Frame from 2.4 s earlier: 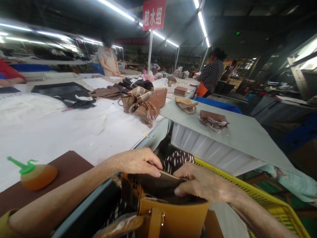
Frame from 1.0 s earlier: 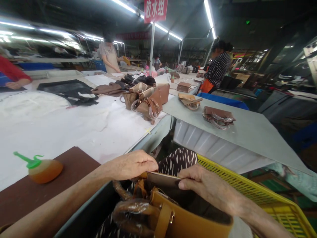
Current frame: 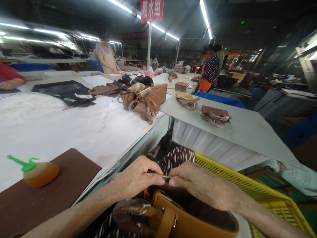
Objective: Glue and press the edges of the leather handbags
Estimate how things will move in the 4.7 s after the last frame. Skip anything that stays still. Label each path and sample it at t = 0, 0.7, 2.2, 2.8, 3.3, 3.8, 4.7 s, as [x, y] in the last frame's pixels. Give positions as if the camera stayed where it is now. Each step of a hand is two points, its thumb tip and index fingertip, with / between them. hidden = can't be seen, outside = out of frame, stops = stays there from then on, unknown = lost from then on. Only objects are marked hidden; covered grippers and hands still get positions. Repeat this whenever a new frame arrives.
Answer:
tan leather handbag with brown lining: [176, 212] [160, 210] hidden [146, 195] [152, 197] [157, 187] [153, 197]
left hand: [163, 182]/[162, 185] [153, 177]/[154, 183] unknown
right hand: [173, 181]/[185, 195] [170, 180]/[178, 193] unknown

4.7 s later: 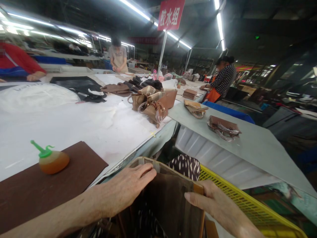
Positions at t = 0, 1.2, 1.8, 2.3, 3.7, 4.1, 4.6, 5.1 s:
tan leather handbag with brown lining: [161, 202] [171, 201] [168, 203] [170, 204] [171, 210] [172, 206] [171, 209] [172, 212]
left hand: [133, 185]/[156, 174] [175, 179]/[173, 188] [173, 178]/[169, 183] [169, 172]/[169, 173] [174, 172]/[173, 170] [175, 173]/[174, 170] [175, 180]/[174, 176] [177, 181]/[176, 177]

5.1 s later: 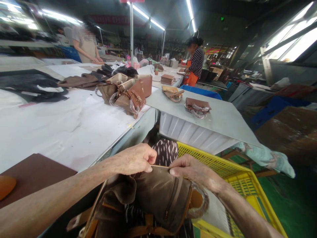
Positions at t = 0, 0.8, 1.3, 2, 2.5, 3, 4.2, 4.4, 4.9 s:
tan leather handbag with brown lining: [144, 204] [144, 206] [151, 198] [136, 203] [141, 201] [141, 200] [145, 196] stops
left hand: [149, 171]/[147, 167] [152, 171]/[153, 170] [154, 194]/[150, 138] [116, 179]/[130, 172] [135, 166]/[136, 168] [131, 167]/[140, 167] [135, 164]/[141, 166] stops
right hand: [170, 173]/[173, 183] [164, 174]/[163, 177] [163, 166]/[168, 174] [160, 177]/[163, 183] [160, 175]/[162, 183] [163, 172]/[166, 180] [161, 162]/[165, 165] [159, 162]/[163, 166] [158, 159]/[164, 167]

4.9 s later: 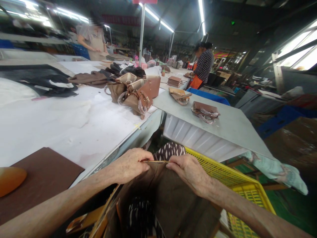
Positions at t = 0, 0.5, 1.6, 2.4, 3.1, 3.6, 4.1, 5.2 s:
tan leather handbag with brown lining: [156, 202] [158, 201] [151, 199] [155, 203] [152, 203] [152, 194] [146, 183] [149, 186]
left hand: [145, 168]/[151, 171] [147, 168]/[151, 171] [141, 176]/[147, 168] [151, 176]/[147, 181] [149, 168]/[146, 176] [132, 192]/[138, 170] [126, 161]/[136, 154] [133, 154]/[128, 161]
right hand: [169, 164]/[174, 173] [164, 164]/[166, 171] [155, 166]/[153, 171] [155, 162]/[166, 170] [153, 166]/[160, 175] [147, 160]/[152, 166] [146, 149]/[145, 151] [144, 148]/[149, 155]

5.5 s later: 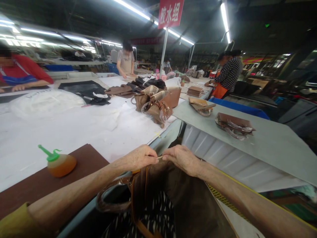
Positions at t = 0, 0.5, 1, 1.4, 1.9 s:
tan leather handbag with brown lining: [171, 197] [170, 198] [171, 198] [174, 203] [173, 205]
left hand: [158, 162]/[152, 167] [149, 156]/[147, 165] [143, 169]/[141, 174] [145, 172]/[145, 175] [155, 168]/[147, 176]
right hand: [163, 157]/[168, 165] [161, 161]/[164, 168] [162, 160]/[163, 167] [164, 162]/[166, 170] [163, 163]/[166, 171]

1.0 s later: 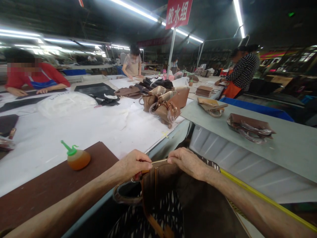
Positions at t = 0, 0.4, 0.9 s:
tan leather handbag with brown lining: [181, 198] [183, 203] [183, 205]
left hand: [153, 167]/[151, 172] [154, 171]/[154, 174] [164, 167]/[156, 175]

